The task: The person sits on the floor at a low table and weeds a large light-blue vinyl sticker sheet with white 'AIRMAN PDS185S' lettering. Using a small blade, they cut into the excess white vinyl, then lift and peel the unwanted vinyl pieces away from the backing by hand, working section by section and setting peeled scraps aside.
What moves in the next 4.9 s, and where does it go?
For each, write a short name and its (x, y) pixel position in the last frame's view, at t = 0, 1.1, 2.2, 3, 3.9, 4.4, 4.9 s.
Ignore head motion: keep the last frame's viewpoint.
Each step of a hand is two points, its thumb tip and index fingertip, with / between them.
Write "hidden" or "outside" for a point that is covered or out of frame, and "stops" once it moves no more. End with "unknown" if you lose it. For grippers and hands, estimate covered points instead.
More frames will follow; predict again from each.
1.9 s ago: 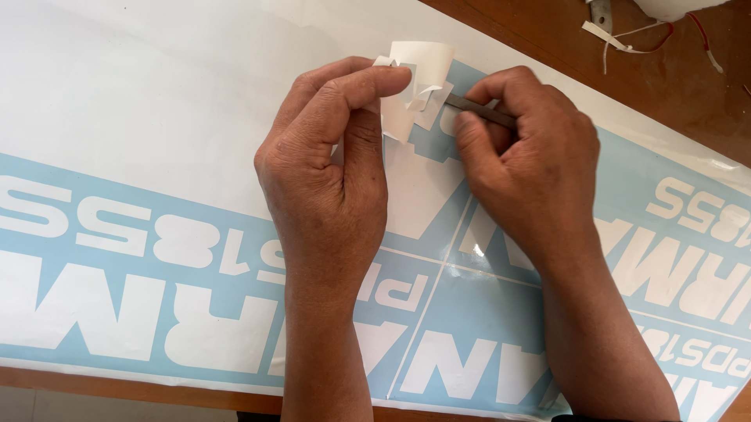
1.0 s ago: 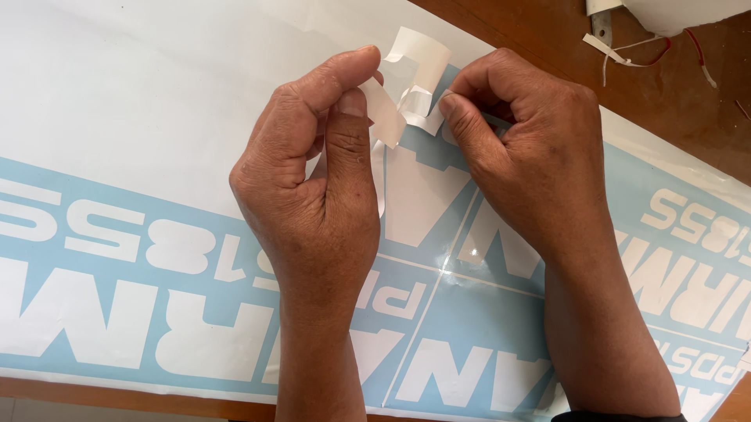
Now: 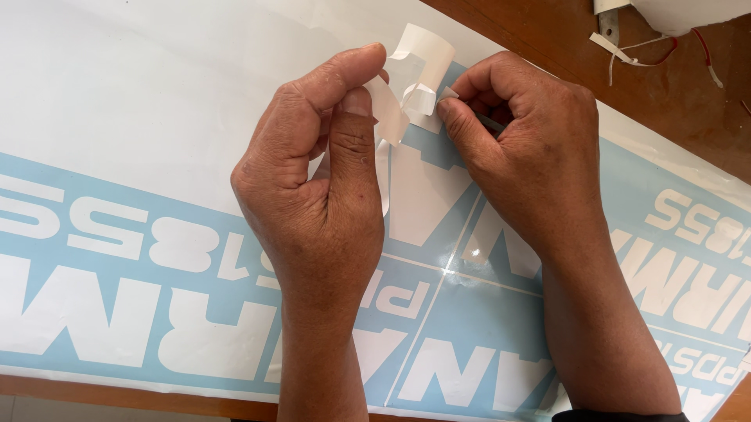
small dark metal blade: (488, 122) (489, 116) (490, 101) (483, 118) (485, 124) (492, 124) (496, 106)
left hand: (358, 91)/(372, 75) (358, 95)/(376, 77) (351, 78)/(349, 54) (363, 111)/(348, 82) (375, 115)/(357, 67) (403, 112)/(372, 63) (402, 110)/(375, 67)
right hand: (446, 104)/(455, 107) (449, 109)/(463, 104) (451, 106)/(458, 98) (444, 109)/(452, 112) (451, 123)/(461, 124) (463, 125)/(464, 104) (476, 102)/(476, 94)

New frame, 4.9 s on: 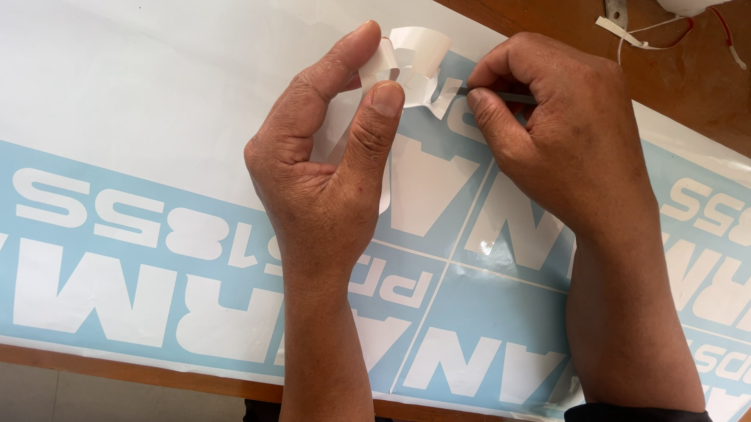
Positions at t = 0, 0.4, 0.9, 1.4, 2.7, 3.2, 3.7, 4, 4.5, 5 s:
small dark metal blade: (498, 95) (492, 87) (491, 100) (500, 103) (496, 117) (495, 110) (482, 107) (479, 108) (481, 105) (474, 101)
curled white excess vinyl strip: (401, 77) (400, 80) (399, 79) (401, 79) (400, 81) (398, 80) (389, 88) (383, 89) (389, 89) (385, 79)
left hand: (396, 101)/(371, 60) (429, 108)/(381, 49) (414, 108)/(374, 33) (415, 108)/(377, 33) (410, 102)/(371, 37) (406, 88)/(371, 33) (359, 80)/(356, 57) (343, 75)/(338, 57) (370, 91)/(340, 55) (367, 84)/(285, 25)
right hand: (477, 91)/(477, 84) (477, 90)/(479, 84) (468, 94)/(468, 90) (470, 93)/(471, 90) (474, 102)/(472, 99) (476, 93)/(466, 85) (492, 104)/(482, 90) (490, 103)/(467, 99) (478, 104)/(464, 88) (467, 100)/(459, 96)

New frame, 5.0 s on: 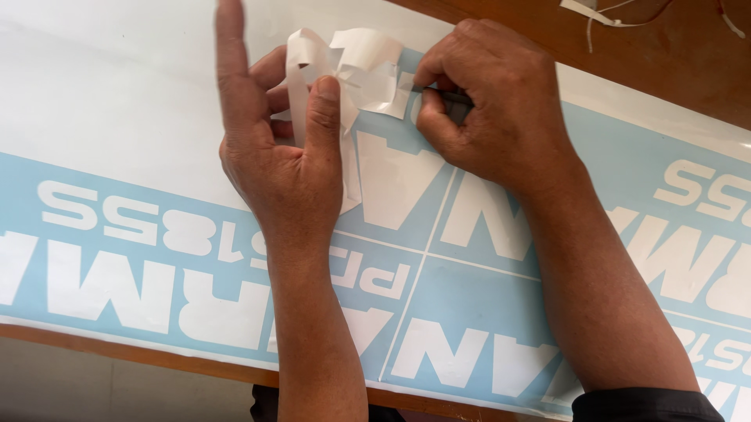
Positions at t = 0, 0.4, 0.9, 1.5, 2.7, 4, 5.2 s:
small dark metal blade: (448, 95) (432, 88) (458, 90) (464, 95) (466, 89) (461, 91) (467, 88)
left hand: (328, 89)/(243, 42) (408, 162)/(385, 129) (442, 172)/(396, 105) (442, 174)/(394, 110) (444, 177)/(403, 118) (448, 181)/(381, 107) (448, 174)/(389, 108)
right hand: (442, 95)/(432, 91) (425, 97)/(421, 80) (459, 89)/(441, 73) (465, 91)/(447, 79) (461, 89)/(446, 83) (432, 112)/(437, 103) (431, 110)/(443, 95)

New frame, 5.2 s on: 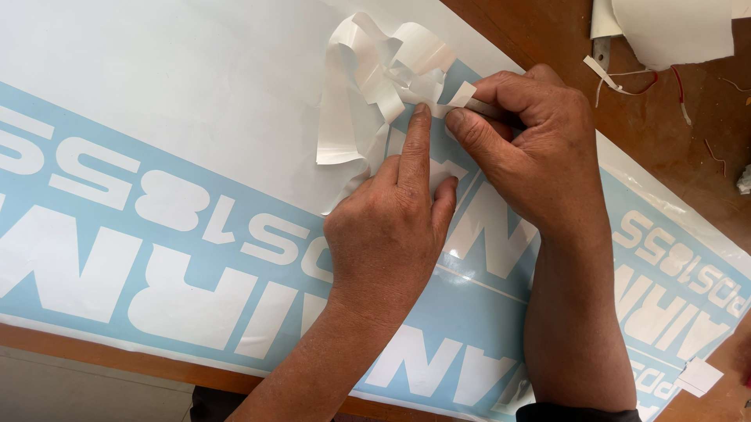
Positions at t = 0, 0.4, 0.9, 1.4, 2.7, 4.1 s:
small dark metal blade: (489, 111) (479, 121) (484, 123) (489, 127) (483, 121) (493, 90)
curled white excess vinyl strip: (378, 82) (373, 78) (388, 79) (401, 88) (408, 86) (410, 84)
left hand: (451, 188)/(414, 112) (459, 204)/(450, 181) (417, 93)/outside (419, 109)/(403, 20) (423, 123)/(411, 10) (381, 40)/(396, 7)
right hand: (452, 124)/(463, 112) (450, 126)/(458, 125) (440, 116)/(451, 109) (447, 118)/(463, 120) (447, 112)/(465, 109) (438, 101)/(491, 74)

